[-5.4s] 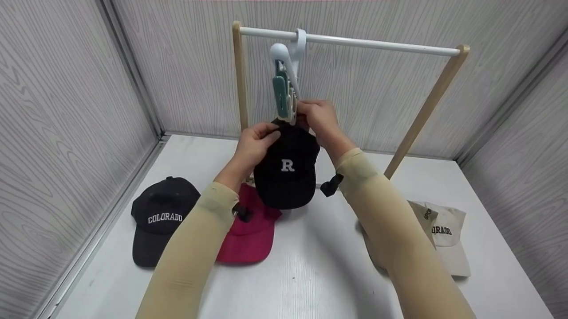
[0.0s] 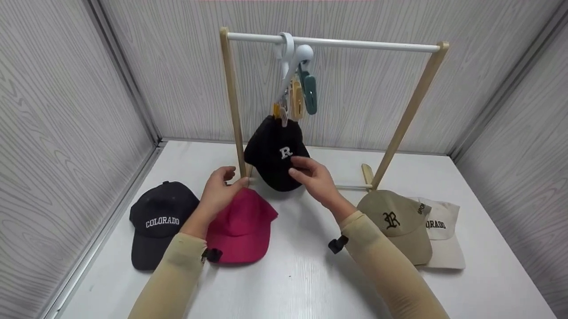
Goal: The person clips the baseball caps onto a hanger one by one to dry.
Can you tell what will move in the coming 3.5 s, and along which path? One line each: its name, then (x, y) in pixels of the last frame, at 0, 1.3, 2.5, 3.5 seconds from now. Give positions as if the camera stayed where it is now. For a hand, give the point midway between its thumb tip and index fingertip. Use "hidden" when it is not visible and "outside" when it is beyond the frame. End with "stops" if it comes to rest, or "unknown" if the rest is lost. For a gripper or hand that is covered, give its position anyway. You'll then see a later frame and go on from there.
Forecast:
left hand: (237, 168) (227, 178) (229, 184) (235, 185)
right hand: (287, 161) (258, 192) stops

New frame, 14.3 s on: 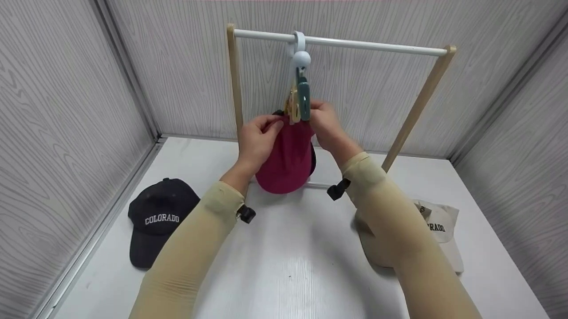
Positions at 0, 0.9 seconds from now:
left hand: (278, 116) (266, 123)

